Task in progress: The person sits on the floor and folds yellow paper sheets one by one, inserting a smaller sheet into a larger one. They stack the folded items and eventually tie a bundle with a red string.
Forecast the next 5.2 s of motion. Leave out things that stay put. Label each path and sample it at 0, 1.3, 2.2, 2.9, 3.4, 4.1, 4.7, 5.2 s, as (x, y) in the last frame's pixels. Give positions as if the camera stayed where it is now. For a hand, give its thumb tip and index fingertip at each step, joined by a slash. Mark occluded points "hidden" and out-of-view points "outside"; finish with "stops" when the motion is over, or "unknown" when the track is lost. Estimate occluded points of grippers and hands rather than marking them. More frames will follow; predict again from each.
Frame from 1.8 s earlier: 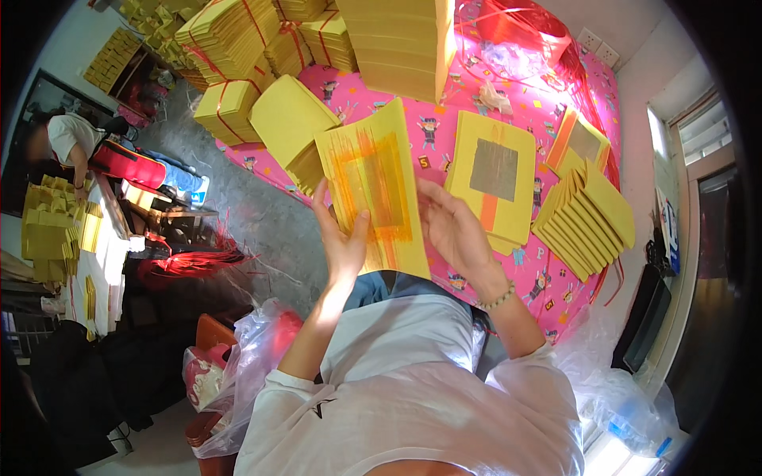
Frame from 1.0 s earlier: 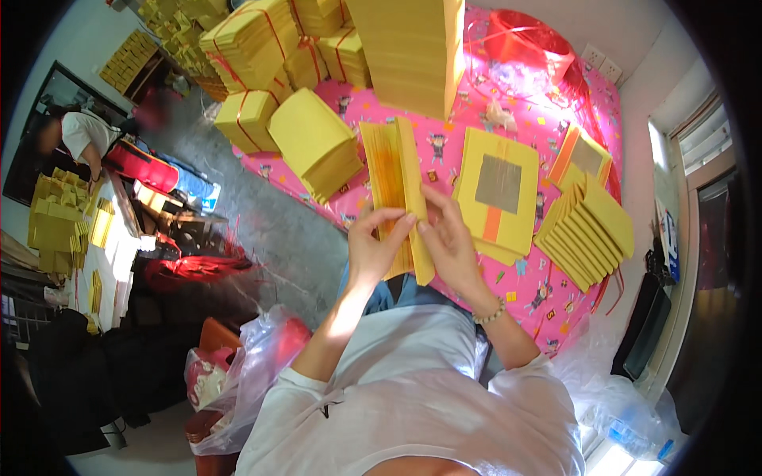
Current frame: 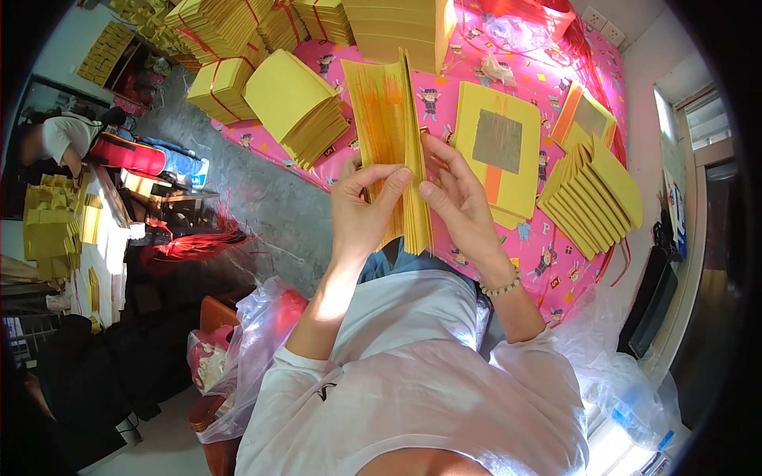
sheaf of yellow paper sheets with gold foil: (391, 145) (391, 144) (386, 136) (394, 159) (393, 162) (402, 164) (409, 166) (399, 232)
single yellow sheet with gold foil square: outside outside outside outside outside outside outside (389, 143)
left hand: (406, 176)/(402, 169) (412, 177)/(406, 167) (399, 171)/(398, 157) (366, 191)/(350, 151) (363, 192)/(349, 153) unknown

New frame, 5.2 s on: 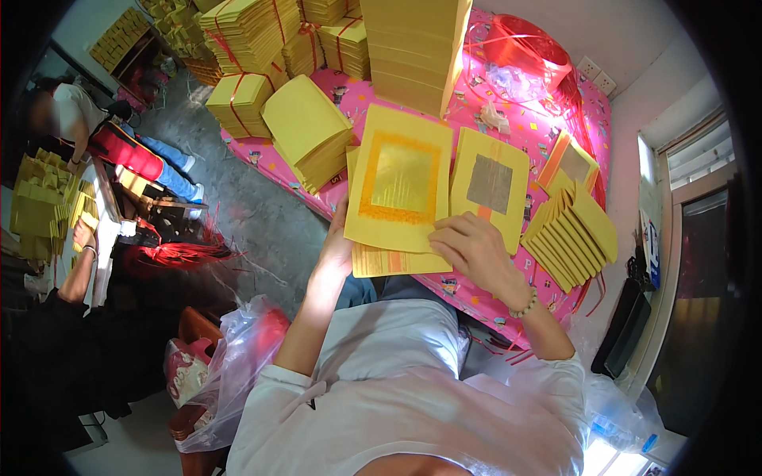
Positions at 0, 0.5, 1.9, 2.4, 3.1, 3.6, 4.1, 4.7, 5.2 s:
sheaf of yellow paper sheets with gold foil: (393, 261) (384, 267) (386, 198) (395, 191) (391, 184) (393, 177) (394, 179) (394, 174) (397, 194)
left hand: (370, 211)/(364, 187) (367, 226)/(346, 188) (358, 210)/(347, 178) (363, 191)/(354, 167) (355, 188)/(346, 171) (360, 186)/(356, 174) (359, 185)/(356, 166) (365, 182)/(360, 160) (366, 190)/(370, 171)
right hand: (442, 239)/(444, 228) (453, 187)/(455, 185) (418, 201)/(421, 194) (419, 207)/(426, 183) (417, 210)/(418, 197) (412, 213)/(416, 197) (411, 212)/(413, 202) (406, 213)/(409, 201) (413, 215)/(410, 203)

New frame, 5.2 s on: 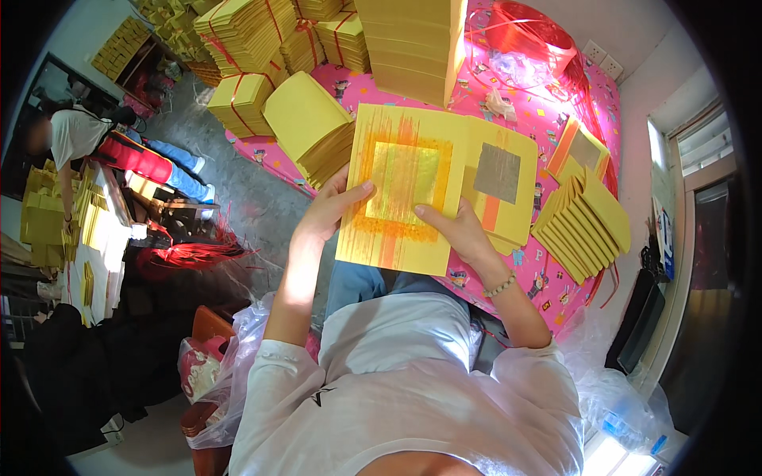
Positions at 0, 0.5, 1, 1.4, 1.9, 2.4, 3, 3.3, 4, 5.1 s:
sheaf of yellow paper sheets with gold foil: (402, 187) (391, 198) (399, 197) (395, 207) (413, 215) (405, 191) (411, 187) (417, 184) (421, 184) (408, 212)
left hand: (371, 184)/(375, 164) (364, 198)/(378, 185) (367, 213)/(390, 198) (351, 221)/(375, 204) (397, 219)/(401, 196) (391, 196)/(389, 174) (403, 170)/(410, 162) (407, 173)/(409, 158) (407, 186)/(400, 150) (389, 194)/(393, 171)
right hand: (419, 208)/(417, 195) (449, 210)/(453, 177) (432, 226)/(432, 204) (431, 222)/(429, 203) (438, 232)/(440, 204) (415, 207)/(422, 176) (426, 172)/(421, 166) (429, 174)/(427, 157) (433, 189)/(436, 155) (441, 173)/(432, 183)

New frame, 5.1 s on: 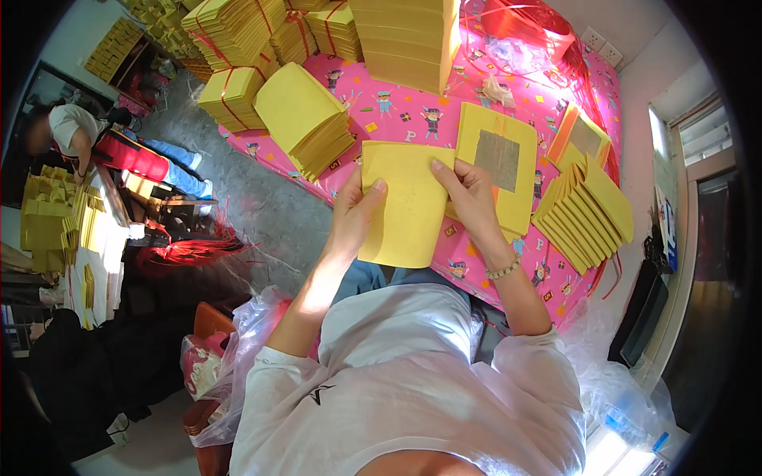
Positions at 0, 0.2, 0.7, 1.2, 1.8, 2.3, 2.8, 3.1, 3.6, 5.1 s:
sheaf of yellow paper sheets with gold foil: (405, 202) (403, 215) (377, 212) (370, 201) (351, 189) (320, 184) (294, 95) (294, 106) (294, 106) hidden
stack of folded yellow papers: (304, 119) (304, 119) (304, 119) (304, 119) (304, 119) (304, 119) (304, 119) (304, 119) (312, 125) (306, 134)
left hand: (385, 183)/(389, 159) (381, 192)/(386, 170) (355, 195)/(361, 174) (345, 189)/(349, 170) (317, 182)/(322, 165) (288, 179)/(294, 164) (269, 94)/(273, 94) (276, 106)/(279, 107) (286, 117)/(288, 127) (275, 132)/(292, 130)
right hand: (439, 161)/(430, 171) (444, 161)/(433, 174) (405, 204)/(400, 212) (401, 213)/(402, 230) (393, 225)/(387, 232) (367, 200)/(365, 199) (319, 87)/(330, 85) (324, 103)/(333, 96) (319, 108)/(328, 118) (341, 111)/(334, 124)

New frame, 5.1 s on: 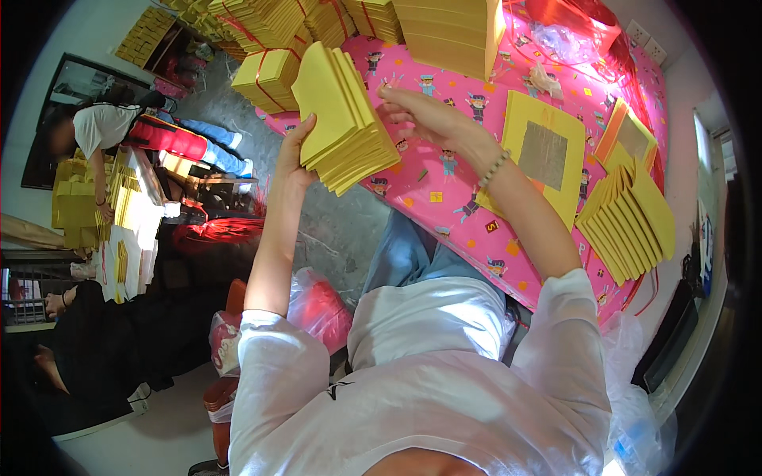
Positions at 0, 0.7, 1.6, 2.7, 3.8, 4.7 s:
stack of folded yellow papers: (342, 119) (346, 121) (358, 124) (386, 138) (384, 121) (398, 107)
left hand: (311, 115)/(329, 113) (308, 119)/(334, 112) (322, 119)/(344, 116) (399, 183)/(374, 125) (411, 170)/(365, 114) (403, 149)/(388, 126)
right hand: (379, 95)/(372, 108) (394, 131)/(388, 133) (402, 120)/(387, 142) (426, 195)/(429, 113) (411, 185)/(428, 106) (405, 173)/(436, 73)

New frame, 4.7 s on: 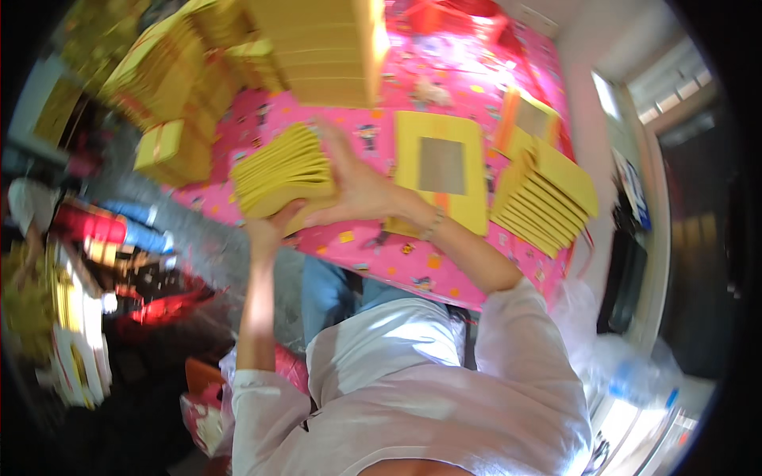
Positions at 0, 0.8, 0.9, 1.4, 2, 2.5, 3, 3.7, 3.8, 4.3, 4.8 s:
stack of folded yellow papers: (283, 174) (548, 113) (574, 123) (578, 168) (557, 185) (560, 179) (569, 162) (461, 146) (459, 147) (456, 145) (456, 137)
stack of folded yellow papers: (543, 198) (543, 198) (543, 198) (543, 198) (543, 198) (543, 198) (547, 202) (428, 193) (427, 196) (451, 216) (446, 212)
left hand: (304, 200)/(286, 180) (559, 132)/(509, 93) (585, 177)/(543, 116) (544, 256)/(555, 210) (532, 263)/(546, 221) (526, 237)/(511, 232) (531, 189)/(527, 184) (389, 163)/(383, 175) (387, 156)/(383, 169) (457, 154)/(411, 112) (399, 150)/(385, 132)
right hand: (310, 226)/(320, 119) (571, 86)/(534, 66) (600, 96)/(569, 84) (590, 147)/(565, 137) (561, 168)/(544, 159) (562, 163)/(546, 162) (570, 136)/(558, 146) (477, 123)/(461, 133) (473, 123)/(457, 133) (477, 108)/(452, 119) (503, 143)/(473, 139)

